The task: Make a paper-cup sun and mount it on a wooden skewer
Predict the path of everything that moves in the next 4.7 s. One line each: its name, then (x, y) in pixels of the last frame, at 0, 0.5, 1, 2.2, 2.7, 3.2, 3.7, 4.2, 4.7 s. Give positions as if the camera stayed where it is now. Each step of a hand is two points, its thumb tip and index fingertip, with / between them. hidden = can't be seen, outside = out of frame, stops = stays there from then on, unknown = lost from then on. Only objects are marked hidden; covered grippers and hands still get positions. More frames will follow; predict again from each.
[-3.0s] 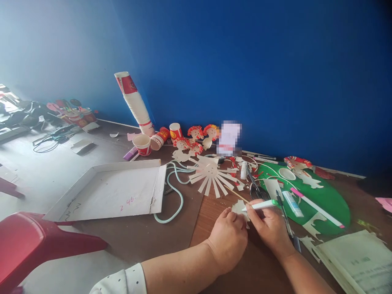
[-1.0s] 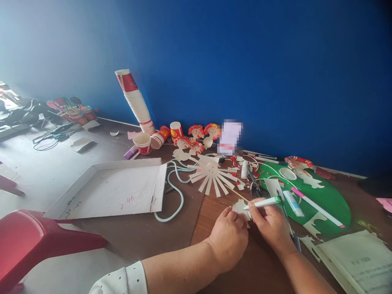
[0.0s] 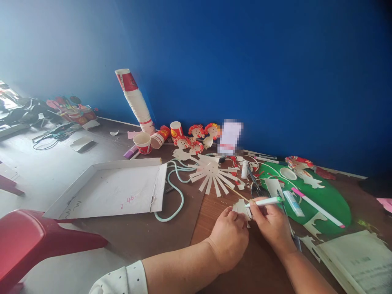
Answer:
white marker with green cap: (265, 202) (266, 201) (266, 201) (260, 211) (273, 209) (272, 212) (274, 209) (275, 221) (274, 217)
small white paper figure cutout: (241, 208) (242, 208) (242, 208) (242, 209) (248, 204) (242, 201) (237, 200) (236, 200) (240, 207)
left hand: (246, 235)/(244, 228) (246, 236)/(244, 229) (246, 237)/(243, 229) (244, 231)/(242, 227) (241, 213)/(246, 208) (240, 200)/(234, 201) (238, 200)/(232, 197) (236, 202)/(233, 197) (238, 203)/(234, 197)
right hand: (251, 203)/(252, 204) (251, 202)/(252, 203) (251, 201)/(252, 202) (254, 209)/(251, 200) (258, 201)/(260, 196) (256, 202)/(258, 197) (265, 201)/(262, 186) (259, 209)/(258, 198) (255, 207)/(256, 200)

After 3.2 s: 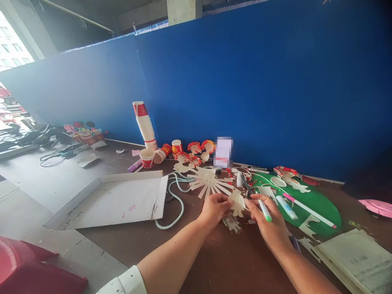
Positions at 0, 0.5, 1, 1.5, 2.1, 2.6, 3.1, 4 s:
small white paper figure cutout: (238, 203) (233, 200) (232, 201) (238, 212) stops
left hand: (236, 200)/(231, 204) (233, 198)/(229, 199) (232, 201)/(230, 199) (235, 208)/(231, 203) (237, 227)/(237, 228) (239, 234)/(238, 230) (240, 235)/(239, 231) (240, 237)/(238, 234)
right hand: (249, 200)/(251, 198) (257, 199)/(254, 188) (252, 206)/(250, 197) (249, 205)/(250, 200) (251, 208)/(251, 206) (247, 208)/(246, 208) (246, 209)/(246, 209) (244, 210)/(244, 211)

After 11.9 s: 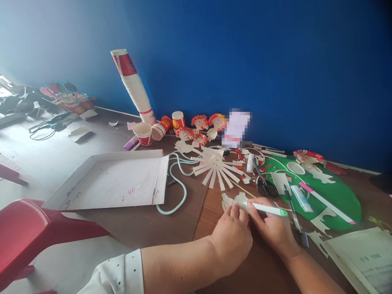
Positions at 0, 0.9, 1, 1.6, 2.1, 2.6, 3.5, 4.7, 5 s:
white marker with green cap: (267, 209) (264, 209) (264, 209) (265, 208) (263, 206) (267, 208) (268, 206) (263, 208) (257, 208)
right hand: (250, 205)/(249, 204) (248, 205)/(248, 204) (247, 205)/(248, 204) (248, 204)/(248, 202) (246, 204)/(246, 202) (249, 202)/(248, 200) (249, 201)/(247, 197) (256, 201)/(256, 192) (250, 205)/(251, 196)

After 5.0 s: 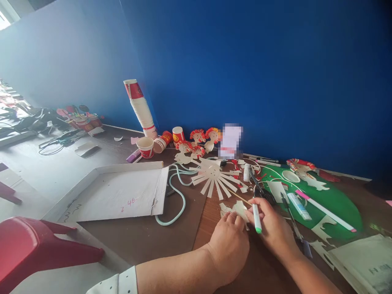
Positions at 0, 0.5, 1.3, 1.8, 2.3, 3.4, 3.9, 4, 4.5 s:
white marker with green cap: (256, 216) (276, 214) (272, 216) (270, 217) (266, 215) (260, 213) stops
small white paper figure cutout: (241, 211) (249, 203) (244, 203) (243, 203) (241, 199) stops
left hand: (245, 242)/(241, 233) (240, 204)/(237, 196) (241, 201)/(234, 202) (236, 199)/(235, 199) (234, 196)/(234, 196) stops
right hand: (249, 213)/(249, 204) (261, 202)/(265, 197) (257, 204)/(260, 197) (257, 206)/(260, 199) (252, 207)/(256, 197) (248, 207)/(252, 197) stops

